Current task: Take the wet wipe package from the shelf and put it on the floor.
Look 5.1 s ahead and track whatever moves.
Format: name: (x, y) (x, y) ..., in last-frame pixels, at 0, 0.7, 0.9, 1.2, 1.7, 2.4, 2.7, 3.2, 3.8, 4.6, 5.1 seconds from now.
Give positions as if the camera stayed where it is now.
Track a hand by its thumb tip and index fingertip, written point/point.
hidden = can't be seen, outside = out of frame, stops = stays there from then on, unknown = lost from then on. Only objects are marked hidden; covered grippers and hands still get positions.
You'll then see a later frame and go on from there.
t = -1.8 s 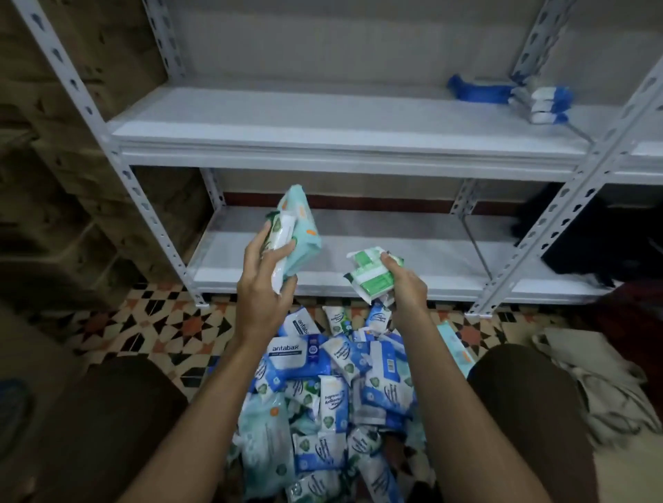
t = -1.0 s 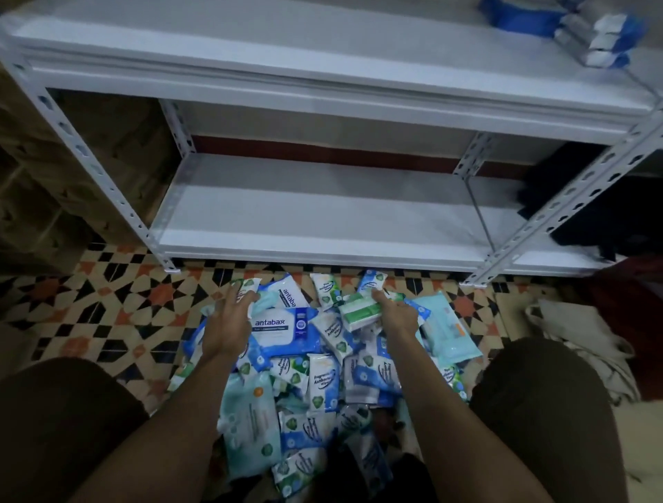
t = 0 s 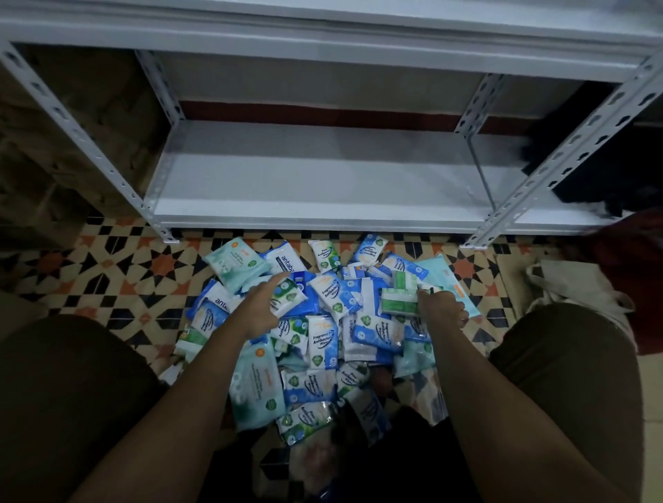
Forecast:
large blue Antabax wipe pack: outside outside outside outside outside outside outside outside (383, 207) (356, 279) (336, 298)
stack of small blue-white wipe packs: outside outside outside outside outside outside outside outside (480, 218) (418, 285) (419, 294)
left hand: (275, 324)/(292, 273) (323, 281)/(328, 256) (387, 188)/(404, 164) (530, 9)/outside outside outside outside outside (356, 228)/(355, 232) (329, 296)/(332, 280) (299, 336)/(304, 314)
right hand: (422, 291)/(441, 304) (417, 265)/(412, 276) (466, 190)/(459, 195) (613, 24)/(600, 32) outside outside outside outside (470, 239)/(493, 230) (401, 302)/(419, 291) (419, 317)/(433, 301)

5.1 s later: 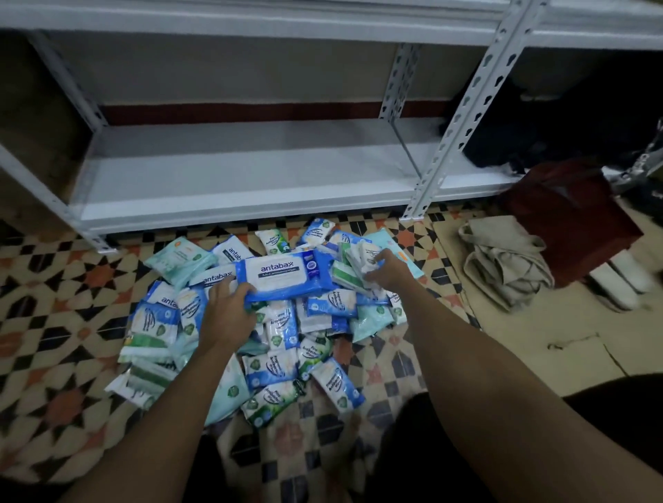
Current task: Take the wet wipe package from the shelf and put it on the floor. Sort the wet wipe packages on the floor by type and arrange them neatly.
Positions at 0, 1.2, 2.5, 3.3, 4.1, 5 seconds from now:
small green-white wipe pack: (347, 278) (347, 278) (347, 278) (347, 278) (343, 263) (337, 268)
small green-white wipe pack: (382, 262) (382, 262) (382, 262) (399, 267) hidden (397, 276)
left hand: (251, 314)/(253, 292) (301, 293)/(301, 278) (327, 297)/(333, 297) (337, 283)/(354, 258) (344, 270)/(339, 254) (343, 276)/(339, 265)
right hand: (364, 279)/(376, 264) (408, 271)/(410, 269) (394, 273)/(400, 269) (400, 281)/(404, 280) (386, 242)/(387, 236) (389, 236)/(379, 238)

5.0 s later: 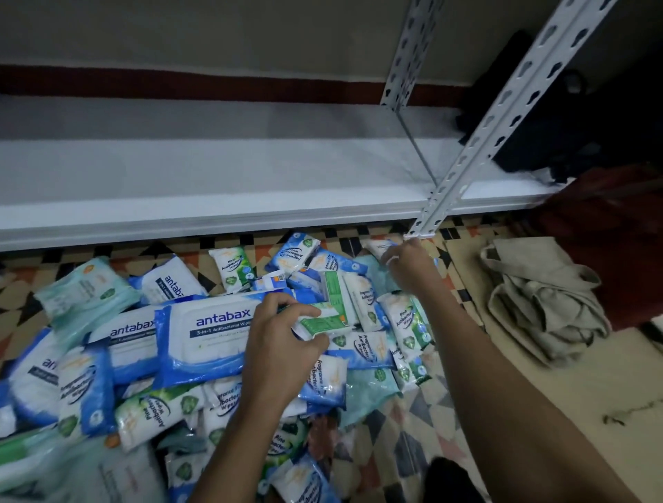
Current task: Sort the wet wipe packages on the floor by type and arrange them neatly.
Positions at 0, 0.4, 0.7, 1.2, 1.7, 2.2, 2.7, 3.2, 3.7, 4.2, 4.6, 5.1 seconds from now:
small green-white wipe pack: (319, 320) (326, 331) (337, 344) outside outside outside outside outside outside stops
small green-white wipe pack: (405, 322) (405, 322) (405, 319) (430, 422) outside outside outside hidden hidden hidden hidden hidden
small blue-white wipe pack: (305, 483) (305, 483) (305, 483) (305, 483) (305, 483) (305, 483) (305, 483) (305, 483) (300, 483) (402, 393) (355, 331) (355, 331)
left hand: (328, 335)/(321, 317) (326, 336)/(320, 317) (331, 337)/(321, 325) (325, 445)/(325, 423) outside outside outside outside outside outside outside outside
right hand: (395, 262)/(380, 264) (398, 294)/(412, 271) (398, 322)/(420, 291) (428, 399)/(432, 386) (441, 500)/(437, 458) outside/(420, 460) outside/(356, 462) (394, 468)/(431, 442) outside/(329, 465) (398, 427)/(406, 389) (389, 387)/(407, 355) (292, 465)/(300, 458)

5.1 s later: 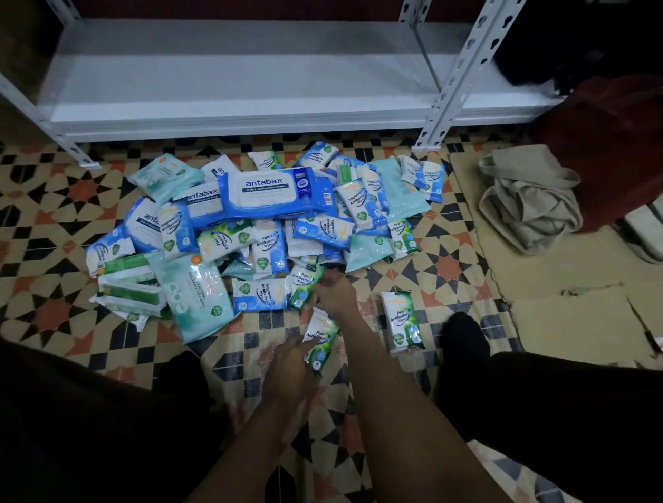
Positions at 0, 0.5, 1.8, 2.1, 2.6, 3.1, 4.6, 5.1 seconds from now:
small green-white wipe pack: (320, 338) (319, 341) (369, 327) (369, 325) (366, 321) (366, 322) stops
small green-white wipe pack: (305, 283) (322, 292) (396, 304) (396, 303) (395, 306) (391, 306) (392, 299) (397, 325)
left hand: (317, 374)/(321, 341) (298, 367)/(317, 338) (363, 358)/(377, 339) (364, 367)/(377, 334) (363, 374)/(363, 324) (380, 375)/(367, 328) (374, 370)/(368, 339) (283, 271)/(281, 263)
right hand: (311, 290)/(317, 292) (324, 277)/(332, 283) (384, 329)/(414, 303) (385, 333)/(415, 299) (383, 332)/(412, 305) (390, 331)/(408, 305) (380, 299)/(415, 290) (404, 249)/(417, 247)

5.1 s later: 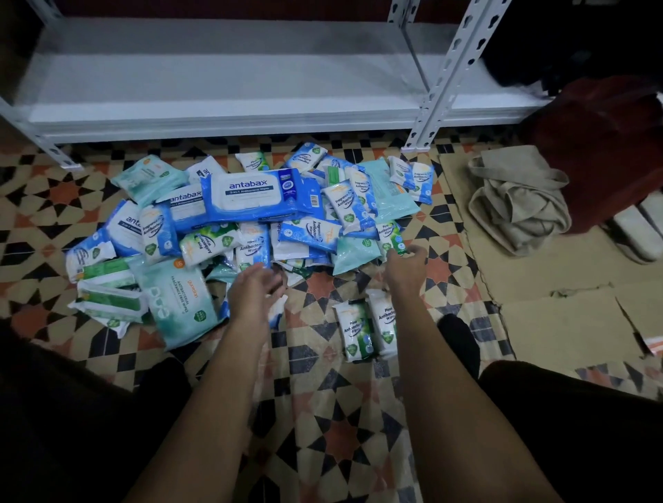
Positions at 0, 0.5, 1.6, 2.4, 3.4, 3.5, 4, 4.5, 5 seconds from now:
small green-white wipe pack: (209, 243) (209, 242) (325, 330) (342, 320) (356, 324) stops
small green-white wipe pack: (391, 240) (389, 241) (376, 297) (364, 314) (386, 313) (385, 312) (386, 309) (399, 321) (394, 318)
left hand: (267, 275)/(265, 266) (208, 248)/(219, 253) (316, 315)/(312, 311) (349, 331)/(343, 309) (357, 344)/(339, 301) (354, 339)/(334, 298) (357, 338)/(343, 298) (299, 323)/(300, 314) (250, 334)/(254, 327)
right hand: (391, 251)/(404, 249) (388, 239)/(393, 247) (382, 319)/(389, 321) (363, 332)/(375, 334) (378, 334)/(390, 328) (378, 334)/(391, 329) (384, 310)/(411, 294) (343, 321)/(362, 289) (324, 297)/(330, 291)

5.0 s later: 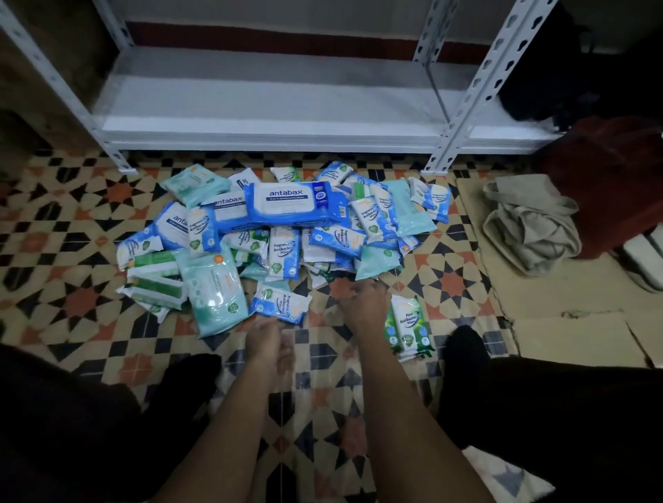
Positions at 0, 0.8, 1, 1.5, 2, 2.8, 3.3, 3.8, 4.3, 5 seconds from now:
small blue-white wipe pack: (280, 304) (275, 297) (299, 302) (318, 295) (318, 295) (291, 308) (359, 203) stops
small green-white wipe pack: (245, 241) (245, 241) (245, 241) (245, 241) (245, 241) (245, 241) (245, 241) (245, 241) (245, 239) (260, 274)
left hand: (277, 328)/(281, 322) (234, 318)/(237, 314) (235, 319)/(234, 317) (229, 319)/(223, 312) (182, 293)/(193, 297) (187, 288)/(203, 287) (187, 284)/(200, 285) (182, 287)/(196, 291) (169, 287)/(189, 290) (178, 302)/(187, 302)
right hand: (347, 298)/(351, 294) (284, 299)/(296, 299) (321, 297)/(326, 293) (278, 306)/(277, 305) (252, 265)/(248, 267) (299, 323)/(305, 301) (367, 216)/(385, 205) (254, 253)/(257, 258) (248, 243)/(250, 259) (272, 279)/(272, 280)

